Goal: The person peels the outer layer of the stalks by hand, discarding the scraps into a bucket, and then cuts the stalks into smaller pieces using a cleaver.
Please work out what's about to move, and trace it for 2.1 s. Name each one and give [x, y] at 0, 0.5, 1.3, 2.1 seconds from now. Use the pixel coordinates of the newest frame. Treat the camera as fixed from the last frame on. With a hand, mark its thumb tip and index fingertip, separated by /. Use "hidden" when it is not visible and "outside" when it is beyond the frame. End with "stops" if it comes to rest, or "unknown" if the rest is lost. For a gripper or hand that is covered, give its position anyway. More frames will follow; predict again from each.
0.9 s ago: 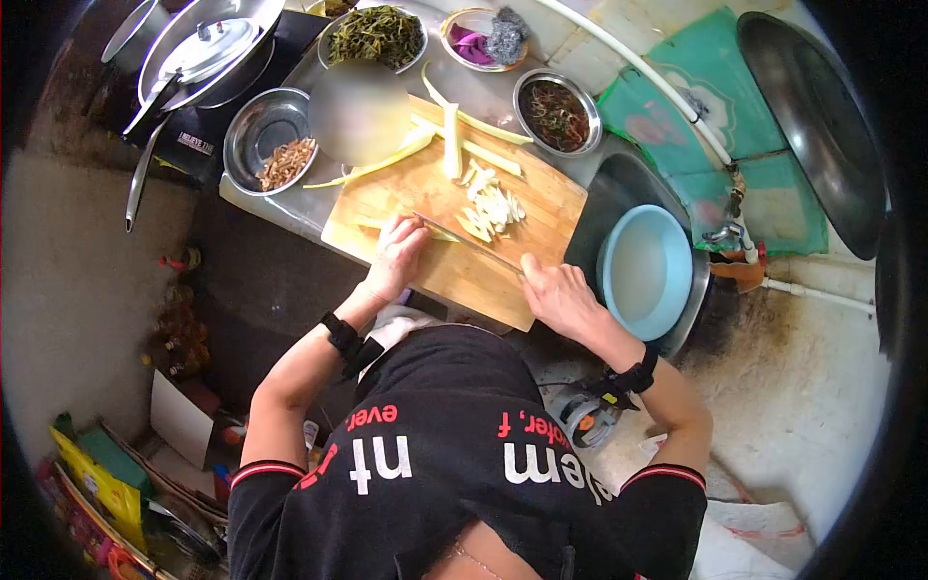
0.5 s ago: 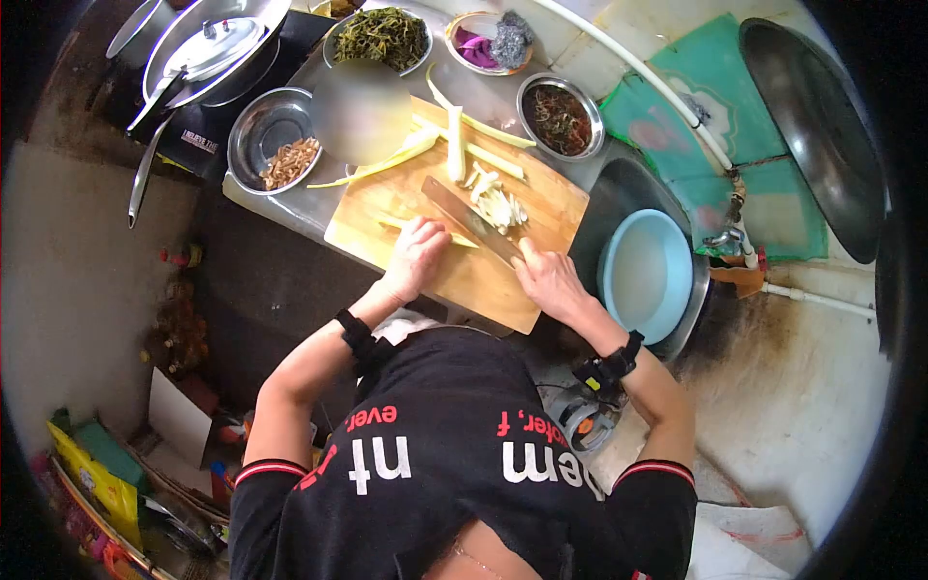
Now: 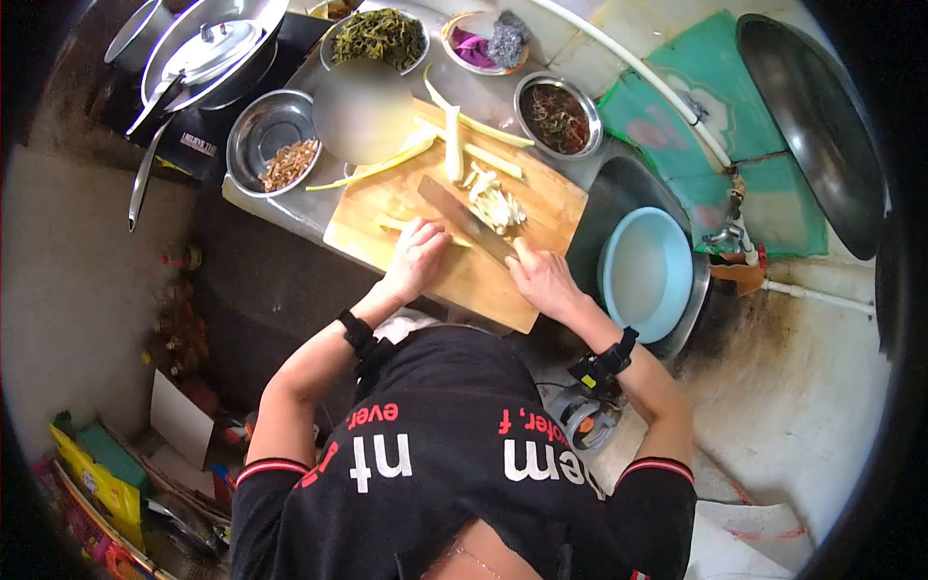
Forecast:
left hand: [441, 252]/[448, 242] [421, 246]/[424, 234] [425, 250]/[429, 237] [418, 247]/[422, 233]
right hand: [512, 263]/[519, 254] [518, 278]/[528, 268] [505, 264]/[514, 258] [498, 259]/[502, 244]

